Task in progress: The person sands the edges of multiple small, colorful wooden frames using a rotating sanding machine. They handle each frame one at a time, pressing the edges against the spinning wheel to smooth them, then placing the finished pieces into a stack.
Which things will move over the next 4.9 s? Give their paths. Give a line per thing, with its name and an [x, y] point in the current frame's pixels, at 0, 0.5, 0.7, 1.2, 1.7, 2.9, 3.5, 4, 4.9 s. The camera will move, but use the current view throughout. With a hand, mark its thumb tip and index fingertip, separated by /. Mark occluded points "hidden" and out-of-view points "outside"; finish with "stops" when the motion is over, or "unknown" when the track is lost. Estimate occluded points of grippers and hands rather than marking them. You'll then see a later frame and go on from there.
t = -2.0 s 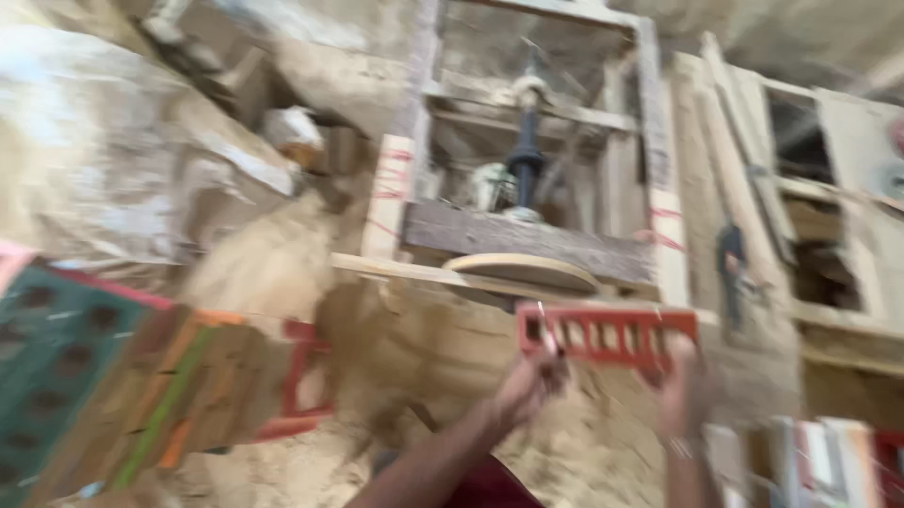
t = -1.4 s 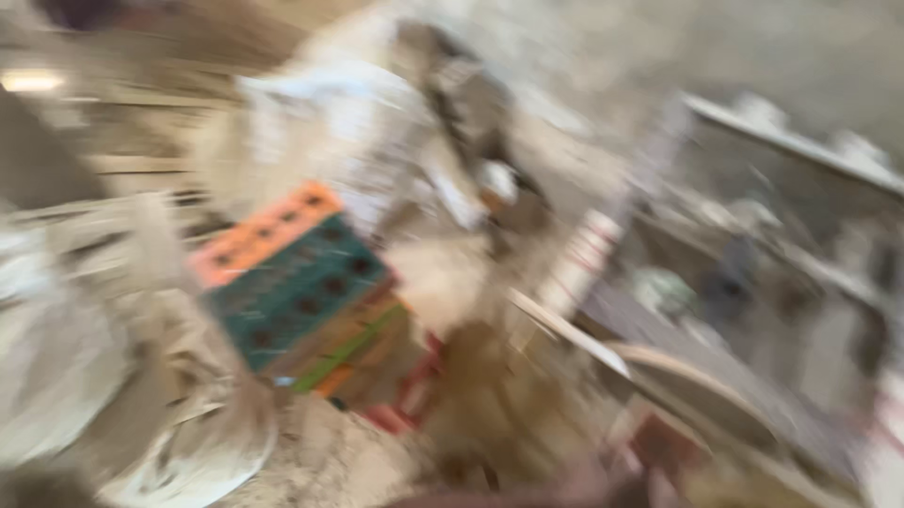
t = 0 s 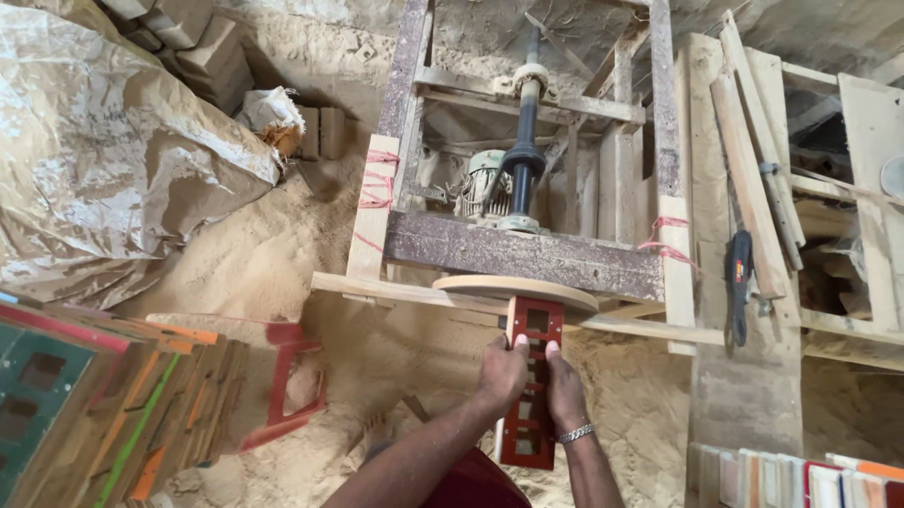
dark red wooden frame with cutouts: [531, 381] [557, 419] [514, 448] [424, 328] [450, 313] [504, 462] [453, 379] [524, 392] [533, 430]
left hand: [521, 338]/[516, 344] [550, 374]/[552, 372] [476, 417]/[482, 399] [384, 331]/[382, 318] [412, 316]/[400, 312] [499, 435]/[508, 415] [442, 331]/[451, 344] [517, 346]/[516, 355] [480, 391]/[485, 376]
right hand: [555, 344]/[528, 355] [567, 376]/[550, 383] [523, 415]/[535, 413] [502, 343]/[476, 363] [530, 318]/[507, 346] [540, 434]/[548, 402] [477, 338]/[462, 360] [547, 352]/[522, 366] [599, 423]/[611, 393]

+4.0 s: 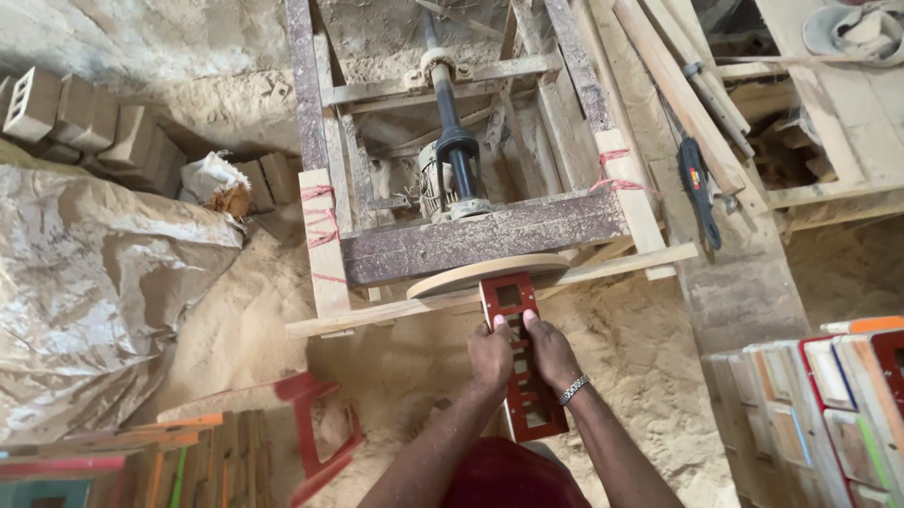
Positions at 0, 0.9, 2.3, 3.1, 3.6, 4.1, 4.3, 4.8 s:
dark red wooden frame with cutouts: [523, 357] [541, 389] [507, 354] [478, 416] [474, 377] [427, 362] [411, 355] [524, 366]
left hand: [501, 318]/[505, 326] [480, 371]/[482, 356] [449, 306]/[465, 306] [453, 419]/[447, 417] [441, 419]/[468, 413] [374, 379]/[395, 384] [361, 362]/[367, 368] [471, 359]/[474, 348]
right hand: [529, 313]/[513, 334] [595, 360]/[601, 329] [566, 361]/[539, 378] [527, 356]/[512, 353] [495, 305]/[493, 321] [479, 301]/[494, 334] [485, 330]/[482, 341] [576, 366]/[567, 365]

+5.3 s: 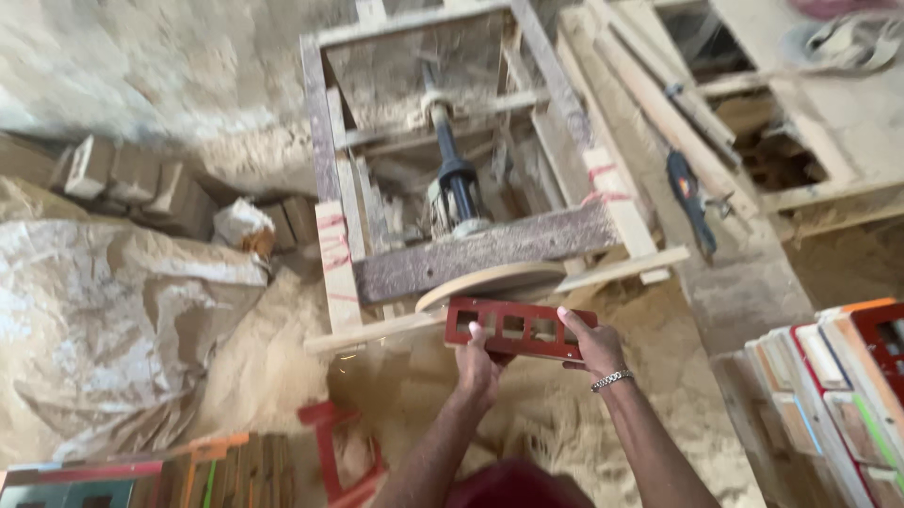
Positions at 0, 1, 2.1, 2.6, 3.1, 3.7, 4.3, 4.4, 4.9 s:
dark red wooden frame with cutouts: [520, 330] [504, 365] [476, 376] [431, 358] [503, 398] [489, 349] [476, 293] [482, 293] [546, 280]
left hand: [473, 326]/[487, 318] [478, 334]/[487, 331] [451, 419]/[474, 418] [378, 374]/[395, 382] [460, 457]/[464, 440] [448, 382]/[457, 374] [437, 303]/[439, 304] [442, 303]/[445, 304] [510, 285]/[511, 286]
right hand: [563, 310]/[563, 319] [547, 385]/[523, 410] [494, 306]/[497, 324] [484, 316]/[475, 329] [591, 377]/[556, 361] [566, 333]/[539, 329] [538, 284]/[524, 290] [546, 282]/[533, 288] [614, 267]/[597, 273]

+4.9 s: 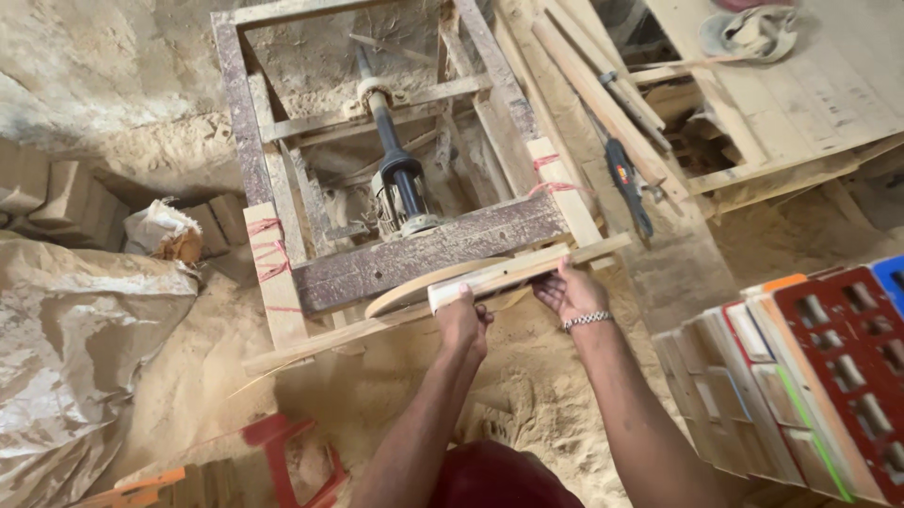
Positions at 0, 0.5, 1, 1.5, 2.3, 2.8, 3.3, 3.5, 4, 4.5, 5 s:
dark red wooden frame with cutouts: [500, 278] [552, 346] outside outside hidden hidden hidden hidden hidden hidden hidden
dark green wooden frame with cutouts: hidden hidden hidden hidden outside outside [496, 410] [491, 410] [384, 324] [425, 300] [506, 284]
left hand: [465, 287]/[466, 288] [471, 367]/[485, 346] [489, 361]/[487, 364] [484, 390]/[484, 401] outside outside [453, 438]/[445, 426] [435, 414]/[432, 413] [350, 340]/[354, 344] [398, 327]/[396, 336] [485, 300]/[476, 318]
right hand: [565, 260]/[549, 267] [675, 382]/[613, 352] [848, 447]/[877, 449] outside [467, 409]/[451, 373] [479, 465]/[458, 425] [548, 408]/[534, 387] [554, 395]/[533, 388] [450, 298]/[437, 330] [491, 278]/[482, 303] [570, 258]/[562, 285]

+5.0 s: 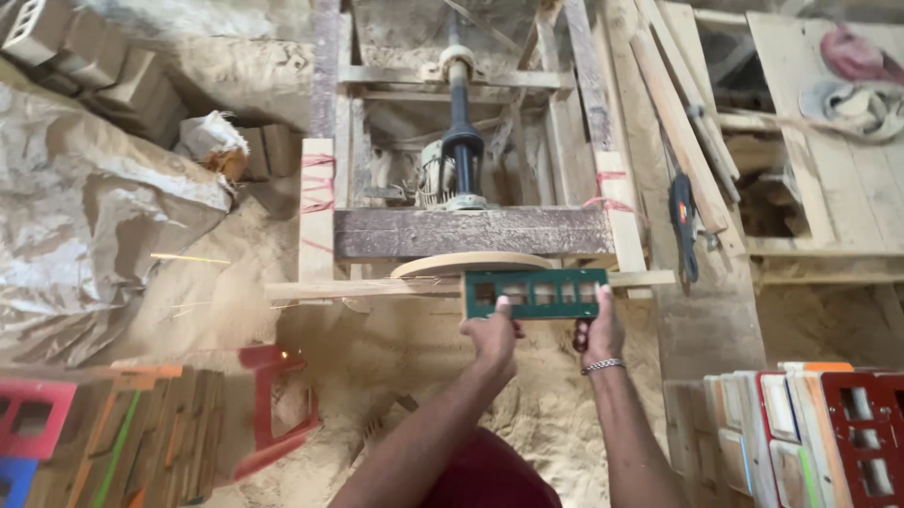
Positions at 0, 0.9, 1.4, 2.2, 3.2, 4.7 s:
dark green wooden frame with cutouts: [535, 294] [470, 388] [437, 355] [533, 344] [389, 299] [559, 362]
left hand: [506, 302]/[492, 316] [452, 368]/[457, 364] [423, 320]/[431, 332] [521, 316]/[521, 323] [351, 308]/[350, 298] [488, 380]/[470, 355]
right hand: [606, 288]/[589, 311] [494, 348]/[491, 350] [453, 312]/[436, 337] [553, 308]/[532, 325] [463, 296]/[449, 325] [589, 377]/[605, 355]

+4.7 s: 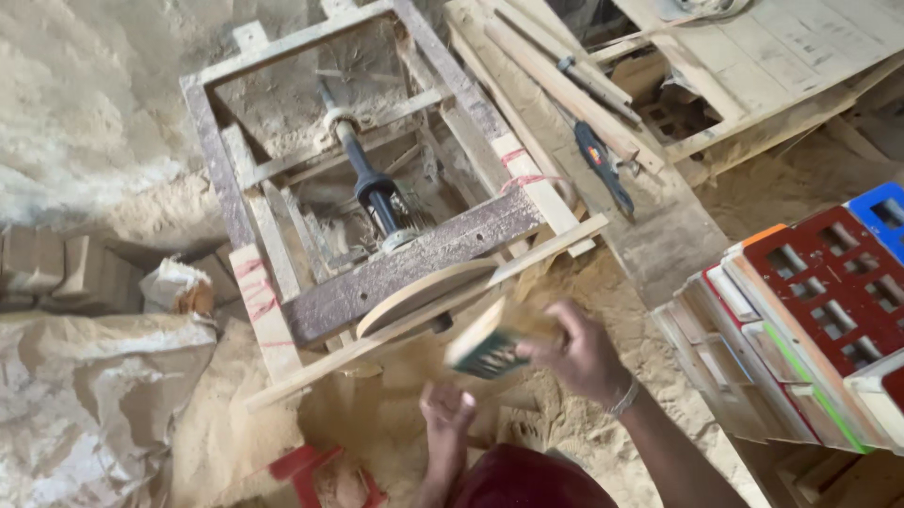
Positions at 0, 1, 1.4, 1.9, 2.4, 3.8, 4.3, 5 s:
dark green wooden frame with cutouts: [493, 346] [432, 389] [452, 367] [496, 339] [540, 386] [461, 323] [461, 377] [437, 397]
left hand: [463, 388]/[442, 372] [399, 360]/[414, 365] [421, 339]/[435, 343] [466, 312]/[476, 317] [477, 374]/[482, 360] [406, 328]/[420, 321] [412, 339]/[418, 338] [403, 445]/[424, 444]
right hand: [521, 346]/[533, 318] [426, 345]/[434, 374] [449, 324]/[447, 350] [493, 298]/[486, 320] [523, 358]/[531, 348] [505, 299]/[506, 315] [516, 386]/[500, 404] [448, 331]/[437, 337]

